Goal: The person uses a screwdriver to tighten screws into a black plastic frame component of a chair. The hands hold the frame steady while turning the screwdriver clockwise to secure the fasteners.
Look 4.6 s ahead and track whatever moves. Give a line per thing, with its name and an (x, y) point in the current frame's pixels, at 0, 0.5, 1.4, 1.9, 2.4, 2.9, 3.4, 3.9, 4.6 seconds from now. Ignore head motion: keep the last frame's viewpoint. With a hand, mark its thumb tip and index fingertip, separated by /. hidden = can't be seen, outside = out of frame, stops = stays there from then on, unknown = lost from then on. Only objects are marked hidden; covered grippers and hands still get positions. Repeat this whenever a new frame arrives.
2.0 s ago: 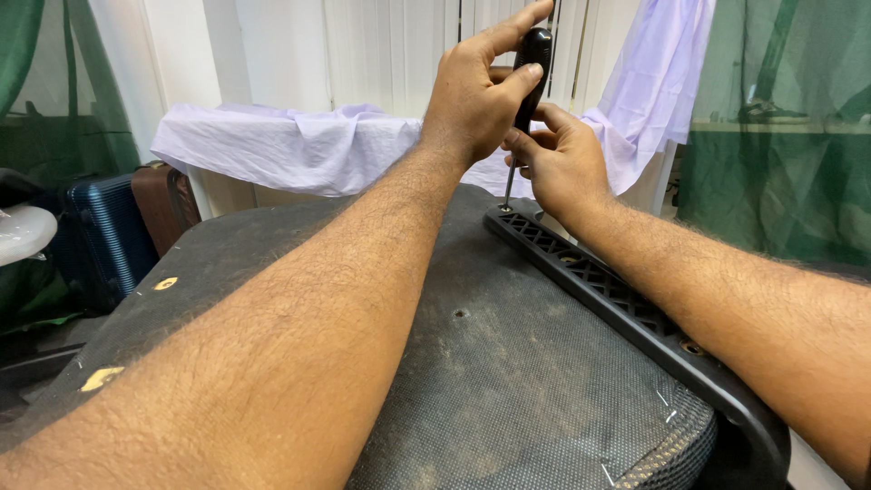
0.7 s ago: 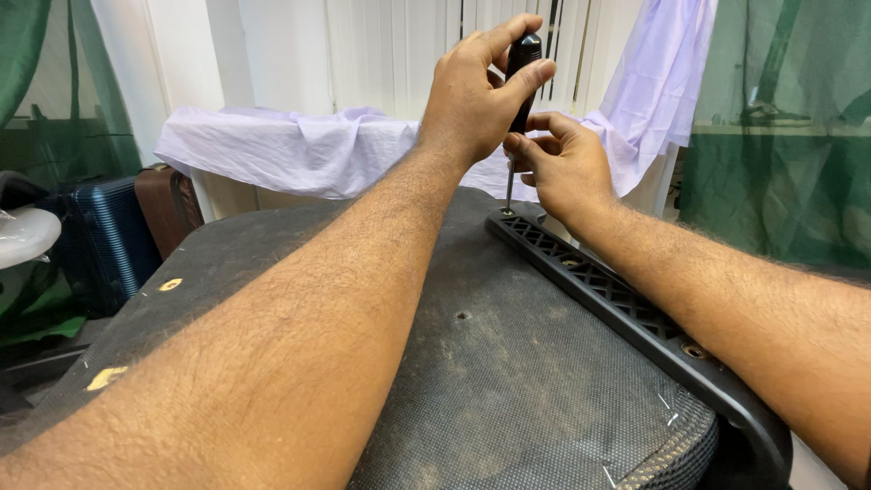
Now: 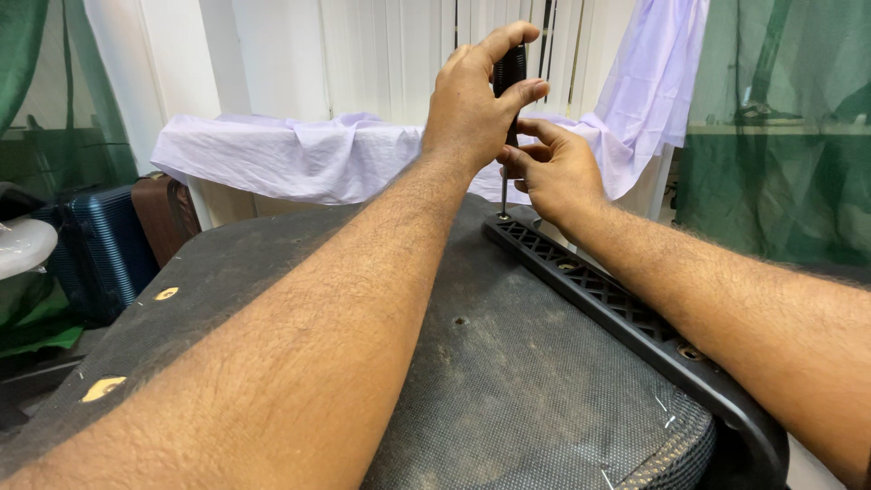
left hand: (539, 82)/(531, 34) (519, 70)/(530, 19) (517, 74)/(521, 26) (513, 81)/(523, 33) (520, 79)/(522, 36) (511, 97)/(529, 30) (515, 99)/(525, 33) (523, 97)/(532, 34) (538, 106)/(545, 35)
right hand: (501, 152)/(503, 127) (513, 140)/(499, 133) (508, 146)/(503, 147) (507, 148)/(502, 138) (497, 169)/(506, 145) (505, 155)/(503, 144) (508, 154)/(504, 145) (499, 159)/(510, 135) (503, 164)/(512, 151)

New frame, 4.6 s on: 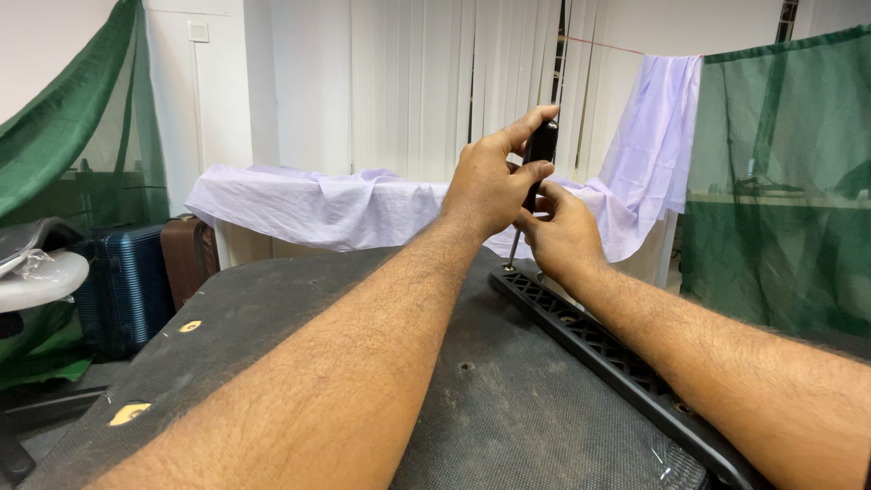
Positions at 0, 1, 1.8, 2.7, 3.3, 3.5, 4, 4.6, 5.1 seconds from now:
left hand: (546, 166)/(553, 107) (548, 160)/(556, 112) (544, 158)/(544, 113) (544, 157)/(549, 108) (538, 160)/(545, 101) (542, 160)/(547, 102) (537, 155)/(547, 89) (551, 164)/(558, 109) (550, 166)/(561, 108)

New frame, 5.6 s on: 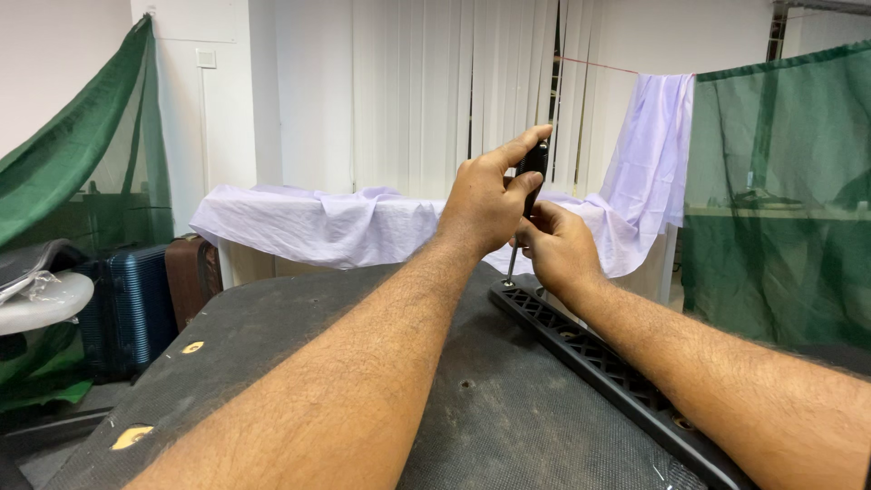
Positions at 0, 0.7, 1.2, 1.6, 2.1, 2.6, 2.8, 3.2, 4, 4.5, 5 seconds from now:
left hand: (539, 175)/(551, 125) (536, 179)/(548, 125) (536, 180)/(548, 125) (534, 177)/(540, 129) (532, 178)/(538, 116) (542, 176)/(540, 127) (539, 170)/(549, 120) (543, 171)/(541, 129) (533, 167)/(541, 112) (530, 176)/(517, 131) (518, 161)/(521, 121)
right hand: (514, 221)/(511, 218) (515, 219)/(512, 216) (520, 217)/(519, 214) (517, 221)/(522, 210) (521, 214)/(515, 210) (517, 222)/(519, 212) (519, 222)/(517, 208) (514, 220)/(520, 216) (519, 215)/(519, 206) (502, 226)/(508, 206) (511, 206)/(500, 199)

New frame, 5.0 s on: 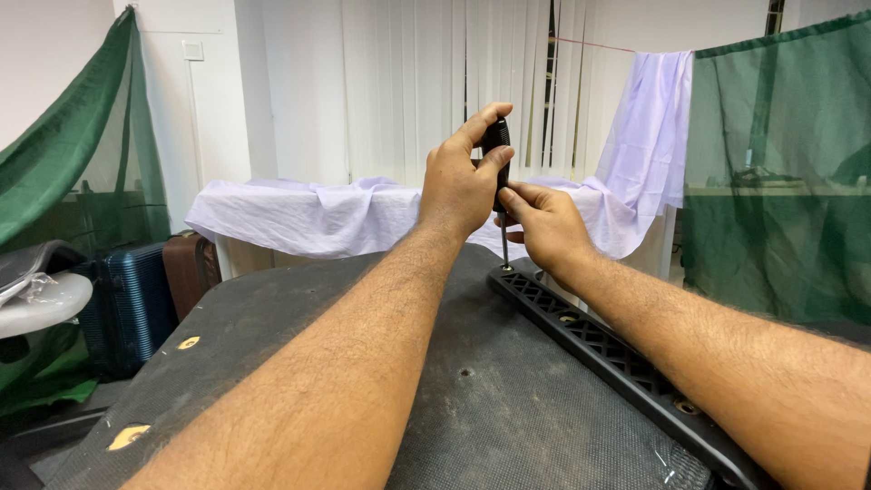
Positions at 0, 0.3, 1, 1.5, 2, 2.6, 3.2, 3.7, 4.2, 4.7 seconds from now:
left hand: (505, 148)/(507, 107) (525, 154)/(510, 110) (508, 152)/(499, 96) (508, 140)/(508, 94) (517, 145)/(514, 108) (500, 148)/(510, 99) (518, 141)/(499, 107) (514, 150)/(516, 104) (508, 151)/(516, 92) (519, 157)/(514, 113)
right hand: (502, 194)/(491, 187) (491, 208)/(507, 191) (495, 198)/(504, 176) (497, 200)/(500, 193) (496, 208)/(508, 192) (506, 203)/(498, 193) (499, 210)/(494, 190) (503, 199)/(492, 184) (503, 204)/(496, 194) (496, 214)/(504, 189)

